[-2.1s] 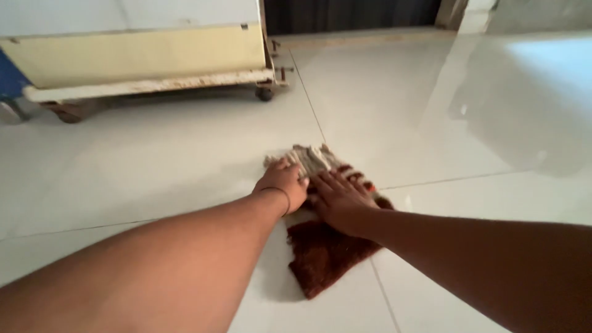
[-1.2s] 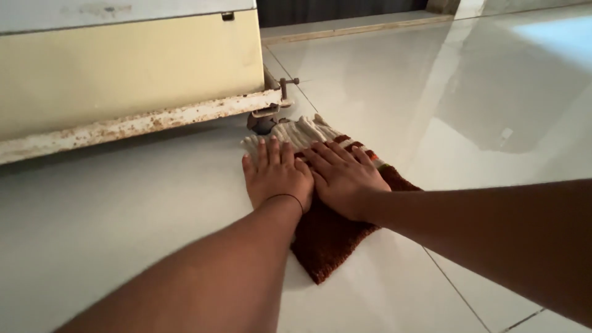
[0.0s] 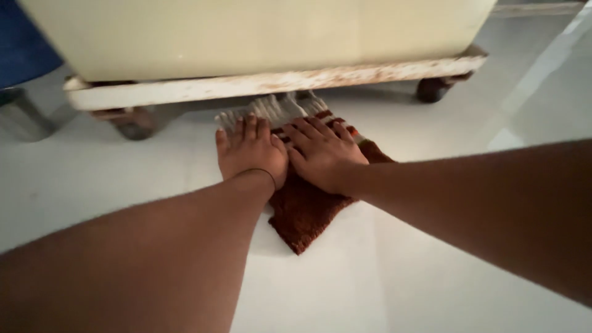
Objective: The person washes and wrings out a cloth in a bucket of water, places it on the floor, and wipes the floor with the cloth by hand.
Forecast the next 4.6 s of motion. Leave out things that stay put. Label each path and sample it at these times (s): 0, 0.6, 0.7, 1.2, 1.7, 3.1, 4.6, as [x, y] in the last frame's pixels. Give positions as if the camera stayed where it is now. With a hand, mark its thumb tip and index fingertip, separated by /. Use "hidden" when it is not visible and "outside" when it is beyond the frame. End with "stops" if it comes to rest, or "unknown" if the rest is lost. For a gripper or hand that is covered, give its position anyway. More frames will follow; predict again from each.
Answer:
brown and cream striped knitted cloth: [302, 166] [201, 248] [200, 264] [351, 252] [472, 238] outside hidden
left hand: [274, 138]/[264, 118] [158, 216]/[142, 186] [155, 231]/[136, 200] [306, 223]/[283, 191] [435, 205]/[409, 175] [193, 322]/[192, 257] unknown
right hand: [289, 149]/[292, 125] [171, 236]/[173, 195] [176, 256]/[176, 207] [344, 247]/[341, 192] [470, 230]/[470, 180] outside/[244, 316] unknown

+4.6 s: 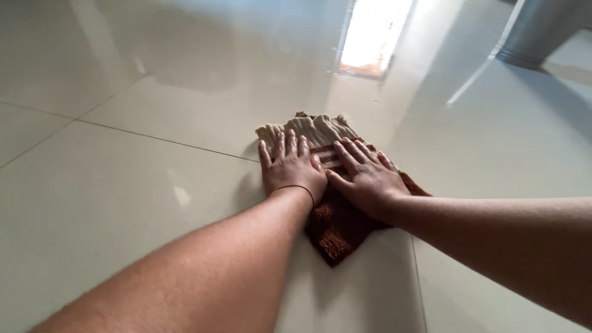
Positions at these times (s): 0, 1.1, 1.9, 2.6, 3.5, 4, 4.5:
brown and cream striped knitted cloth: [333, 183] [501, 274] outside [468, 316] [284, 186] [267, 195] [313, 191]
left hand: [312, 157]/[300, 133] [450, 235]/[408, 192] [566, 294]/[516, 235] [443, 292]/[421, 241] [271, 169]/[271, 146] [266, 175]/[270, 156] [309, 174]/[309, 154]
right hand: [329, 176]/[341, 140] [511, 285]/[479, 206] outside [471, 320]/[481, 256] [270, 181]/[290, 157] [257, 184]/[275, 167] [304, 185]/[325, 164]

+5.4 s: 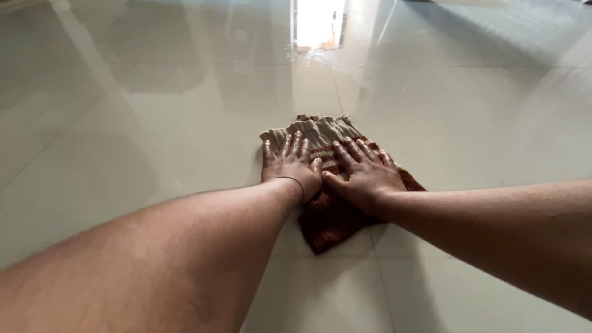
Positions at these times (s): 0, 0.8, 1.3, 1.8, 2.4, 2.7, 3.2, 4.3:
brown and cream striped knitted cloth: [333, 180] [231, 208] [80, 216] outside [83, 281] [91, 266] [115, 268] [135, 249]
left hand: [317, 161]/[305, 138] [202, 196]/[195, 173] [42, 199]/[32, 180] outside [1, 320]/[34, 283] [6, 300]/[24, 289] [13, 220]/[15, 214] [138, 245]/[145, 211]
right hand: [323, 177]/[339, 141] [204, 215]/[223, 176] [26, 221]/[55, 182] outside outside/[96, 284] [116, 307]/[119, 287] [138, 212]/[156, 188] [124, 263]/[143, 224]

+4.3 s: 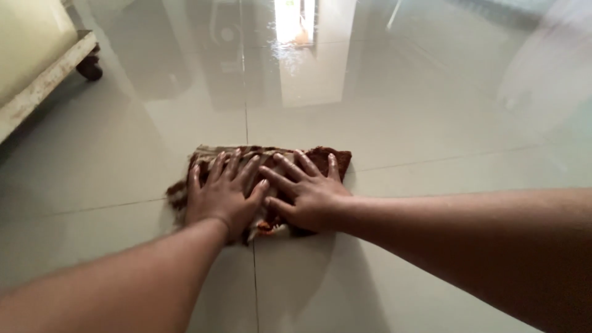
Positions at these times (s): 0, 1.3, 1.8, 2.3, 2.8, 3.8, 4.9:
brown and cream striped knitted cloth: [264, 191] [437, 159] [451, 178] [312, 175] [31, 238] outside [182, 326]
left hand: [265, 187]/[255, 155] [439, 154]/[423, 131] [456, 167]/[443, 143] [308, 165]/[303, 138] [28, 230]/[27, 188] outside/[7, 319] [197, 305]/[207, 238]
right hand: [266, 202]/[264, 165] [450, 164]/[436, 131] [460, 181]/[454, 145] [314, 183]/[315, 140] [20, 257]/[35, 188] outside outside/[210, 279]

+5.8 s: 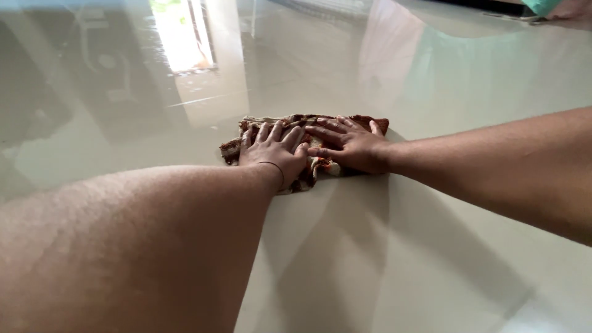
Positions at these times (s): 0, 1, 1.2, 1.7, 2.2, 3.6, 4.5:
brown and cream striped knitted cloth: [305, 151] [257, 230] [182, 209] [47, 253] [167, 318] [251, 264] outside
left hand: [304, 147]/[296, 124] [246, 225]/[248, 190] [171, 202]/[174, 173] [34, 250]/[33, 214] [170, 319]/[152, 263] [245, 270]/[239, 219] outside
right hand: [311, 156]/[306, 128] [256, 242]/[270, 194] [178, 221]/[198, 177] [32, 277]/[59, 217] outside/[180, 269] [256, 291]/[260, 217] outside

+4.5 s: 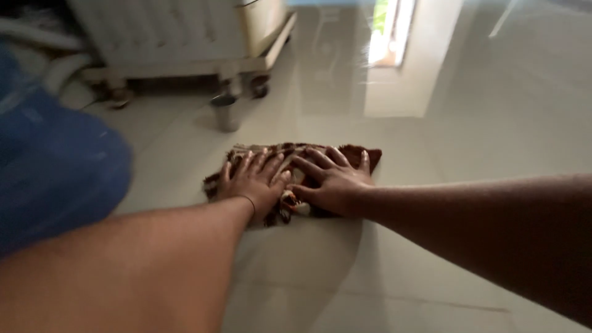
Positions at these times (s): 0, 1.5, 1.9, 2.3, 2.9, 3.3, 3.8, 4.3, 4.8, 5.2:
brown and cream striped knitted cloth: [291, 182] [324, 259] [403, 259] outside outside outside [452, 310] outside outside [346, 277]
left hand: [287, 176]/[278, 153] [325, 259]/[321, 212] [408, 258]/[396, 209] outside outside outside [463, 317]/[421, 252] outside outside/[554, 301] [341, 274]/[330, 229]
right hand: [290, 192]/[294, 156] [317, 288]/[342, 227] [412, 287]/[425, 226] outside outside outside outside/[458, 269] outside outside/[581, 310] [345, 300]/[355, 236]

